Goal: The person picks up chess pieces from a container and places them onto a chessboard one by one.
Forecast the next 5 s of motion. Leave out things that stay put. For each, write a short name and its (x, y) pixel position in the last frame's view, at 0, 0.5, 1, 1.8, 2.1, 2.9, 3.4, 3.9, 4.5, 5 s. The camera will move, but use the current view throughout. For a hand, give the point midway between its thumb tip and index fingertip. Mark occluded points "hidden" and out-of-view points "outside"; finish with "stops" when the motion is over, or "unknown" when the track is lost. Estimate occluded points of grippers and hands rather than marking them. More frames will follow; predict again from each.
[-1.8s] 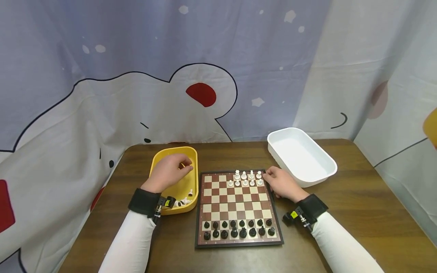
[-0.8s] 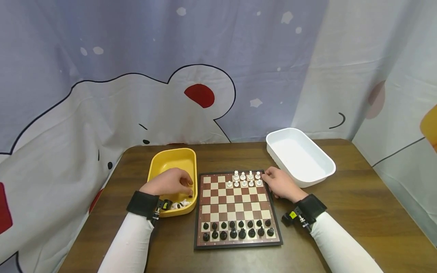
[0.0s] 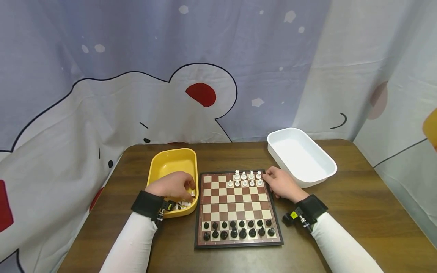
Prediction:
white chess pawn: (193, 193) (193, 193) (190, 187) (186, 187) (188, 184) (189, 168) (200, 168) (210, 167) (220, 173) (224, 177)
left hand: (192, 194) (192, 194) (187, 188) (185, 187) (188, 185) (190, 169) (198, 167) (208, 167) (217, 171) (222, 174)

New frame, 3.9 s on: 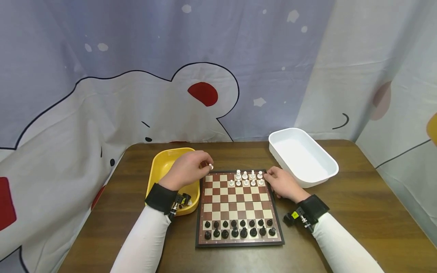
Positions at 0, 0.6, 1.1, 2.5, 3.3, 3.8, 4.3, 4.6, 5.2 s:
white chess pawn: (211, 167) (221, 172) (225, 177) (225, 182) stops
left hand: (209, 166) (218, 170) (223, 174) (223, 179) (217, 170) (200, 166) (189, 171) (187, 179) (184, 191)

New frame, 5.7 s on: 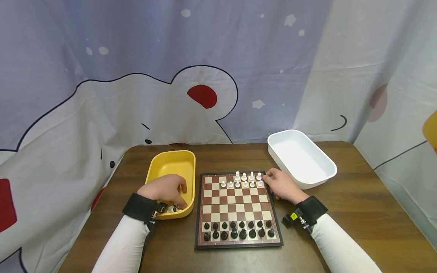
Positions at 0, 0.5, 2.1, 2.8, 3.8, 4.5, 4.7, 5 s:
white chess knight: hidden hidden hidden (180, 179) (189, 164) (201, 169) (206, 170) (209, 170)
left hand: (185, 199) (184, 200) (178, 191) (180, 179) (190, 165) (202, 165) (205, 165) (209, 166)

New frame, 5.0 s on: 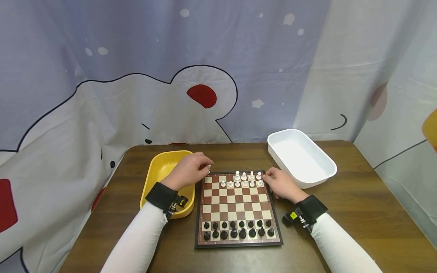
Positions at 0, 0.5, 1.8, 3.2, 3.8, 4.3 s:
white chess knight: (209, 170) (213, 173) (216, 178) stops
left hand: (209, 165) (213, 168) (215, 174) (216, 174) (200, 166) (187, 176)

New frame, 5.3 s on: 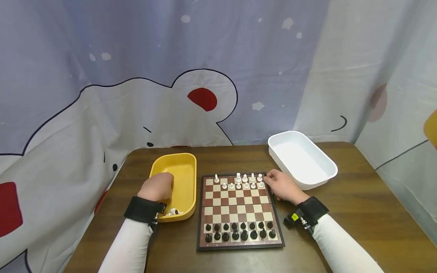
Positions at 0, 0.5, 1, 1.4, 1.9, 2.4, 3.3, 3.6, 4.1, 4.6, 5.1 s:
white chess pawn: hidden hidden hidden hidden (194, 166) (208, 174) (218, 185) stops

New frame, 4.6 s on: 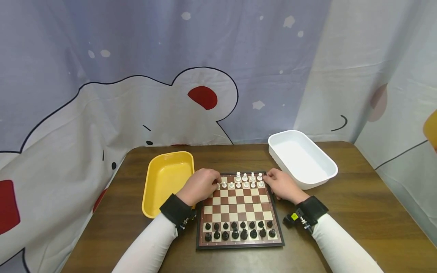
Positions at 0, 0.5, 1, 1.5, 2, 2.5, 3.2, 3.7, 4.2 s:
left hand: (217, 182) (217, 182) (213, 181) (198, 174) (182, 175) (182, 185) (188, 200) (187, 203) (189, 204)

